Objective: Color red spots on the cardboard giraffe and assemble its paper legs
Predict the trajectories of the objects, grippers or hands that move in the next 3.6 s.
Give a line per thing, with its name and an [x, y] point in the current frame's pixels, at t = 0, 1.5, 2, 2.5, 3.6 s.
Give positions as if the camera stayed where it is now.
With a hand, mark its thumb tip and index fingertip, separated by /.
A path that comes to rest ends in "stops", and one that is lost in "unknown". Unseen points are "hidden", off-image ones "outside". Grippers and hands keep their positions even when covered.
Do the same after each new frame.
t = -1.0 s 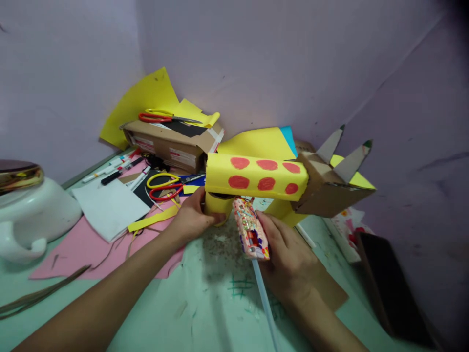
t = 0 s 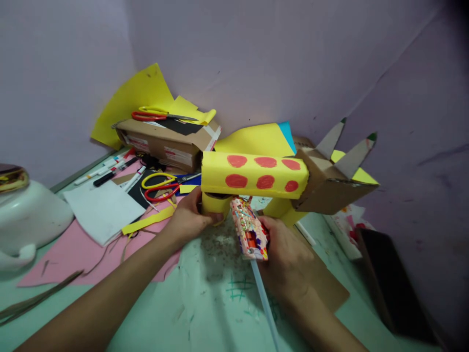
colorful patterned hot glue gun: [248, 230] [356, 213] [320, 221] stops
right hand: [259, 231]/[255, 223] [333, 216]/[344, 209] [317, 194]/[317, 190] unknown

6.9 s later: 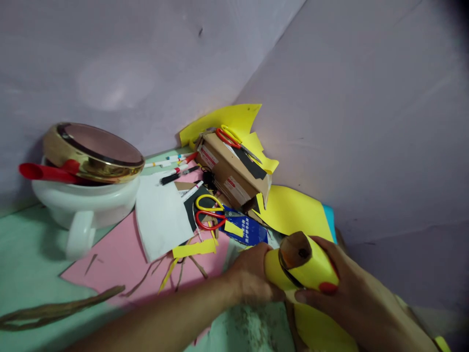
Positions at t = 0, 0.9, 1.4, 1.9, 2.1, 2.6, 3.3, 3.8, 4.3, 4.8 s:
yellow cardboard giraffe with red spots: [314, 266] [310, 264] [338, 283] [338, 283] [338, 283] [328, 264] [360, 298] [313, 276] [304, 271] [306, 268]
yellow paper tube leg: [275, 268] [274, 268] [276, 267] [274, 273] [273, 275] [295, 286] [312, 295] [279, 282] [274, 281] [273, 277]
left hand: [290, 308]/[280, 264] [294, 308]/[276, 260] [294, 309]/[278, 250] unknown
right hand: [300, 283]/[303, 243] [303, 281]/[300, 241] [358, 317]/[381, 271] outside/[335, 348] outside [348, 318]/[333, 247] [380, 351]/[356, 285] [331, 320]/[316, 260] [315, 315]/[311, 256] [316, 314]/[309, 257]

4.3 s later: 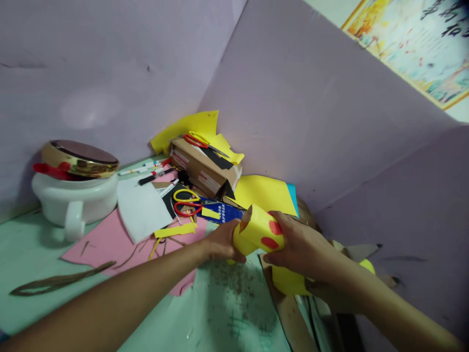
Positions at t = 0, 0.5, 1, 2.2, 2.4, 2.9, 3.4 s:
yellow cardboard giraffe with red spots: [265, 232] [266, 229] [266, 226] [294, 231] [294, 231] [284, 215] [275, 215]
yellow paper tube leg: [242, 242] [241, 241] [243, 238] [244, 238] [245, 240] [237, 226] [235, 228]
left hand: [246, 266]/[253, 232] [245, 264]/[253, 234] [248, 256]/[251, 227] [254, 252]/[248, 225] [256, 254]/[248, 224] [246, 239]/[237, 216] [239, 239]/[237, 214]
right hand: [268, 254]/[265, 216] [268, 254]/[264, 218] [273, 249]/[269, 224] [331, 324]/[339, 335] [298, 292]/[305, 268] [277, 244]/[277, 242] [263, 251]/[266, 246]

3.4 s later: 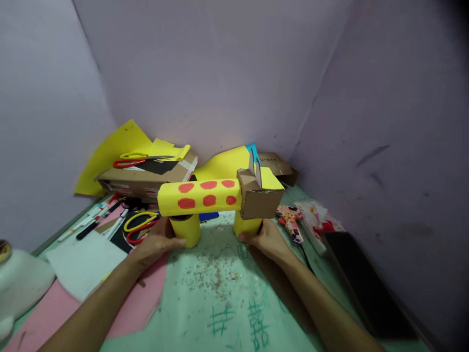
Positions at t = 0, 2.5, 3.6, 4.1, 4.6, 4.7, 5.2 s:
yellow cardboard giraffe with red spots: [214, 196] hidden hidden [177, 214] stops
left hand: [189, 240]/[189, 213] [178, 239]/[182, 230] [197, 249]/[193, 220] [200, 243]/[190, 221] [202, 238]/[189, 220] stops

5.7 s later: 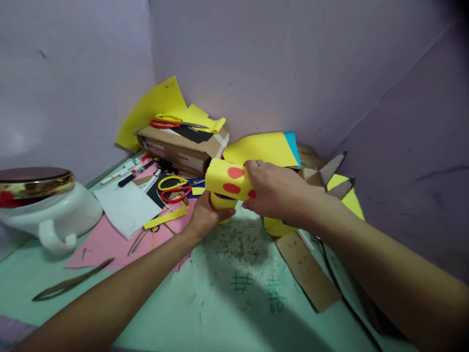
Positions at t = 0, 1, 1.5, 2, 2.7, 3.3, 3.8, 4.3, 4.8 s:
yellow cardboard giraffe with red spots: [238, 182] [257, 184] [257, 183] [250, 172] [251, 170] [243, 171] [256, 160] [238, 171] [236, 175]
yellow paper tube leg: [222, 203] [222, 205] [224, 205] [224, 195] [226, 195] [227, 195] [229, 191] [222, 192] [222, 194]
left hand: [239, 210]/[225, 193] [237, 209]/[222, 191] [236, 208]/[222, 191] [237, 200]/[221, 186] [234, 205]/[226, 187] [236, 202]/[234, 188] [236, 203]/[231, 188] [233, 201]/[224, 187] [233, 200]/[226, 186]
right hand: [250, 199]/[246, 179] [291, 234]/[290, 218] [278, 211]/[282, 196] [269, 188]/[268, 182] [244, 194]/[241, 159] [235, 190]/[226, 170] [241, 184]/[231, 161] [233, 190]/[221, 171] [232, 193]/[222, 172]

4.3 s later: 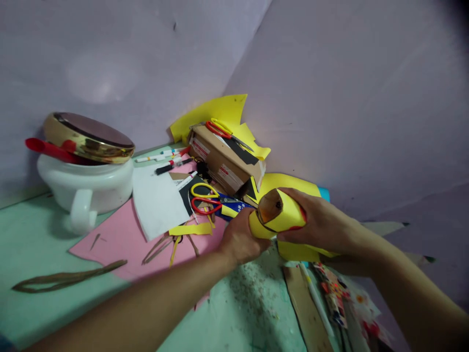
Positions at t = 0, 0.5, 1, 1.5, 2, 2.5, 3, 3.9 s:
yellow cardboard giraffe with red spots: [287, 211] [282, 213] [279, 212] [330, 230] [287, 208] [308, 229] [320, 237] [290, 216]
yellow paper tube leg: [259, 225] [259, 227] [256, 230] [258, 229] [260, 228] [262, 237] [262, 238] [261, 231]
left hand: [271, 242]/[262, 219] [272, 241]/[265, 219] [263, 249]/[265, 217] unknown
right hand: [281, 232]/[271, 204] [279, 234]/[270, 204] [278, 236]/[271, 199] [316, 283]/[320, 269] [300, 236]/[299, 228] [308, 278]/[307, 263] [336, 349]/[327, 314] [277, 233]/[294, 203]

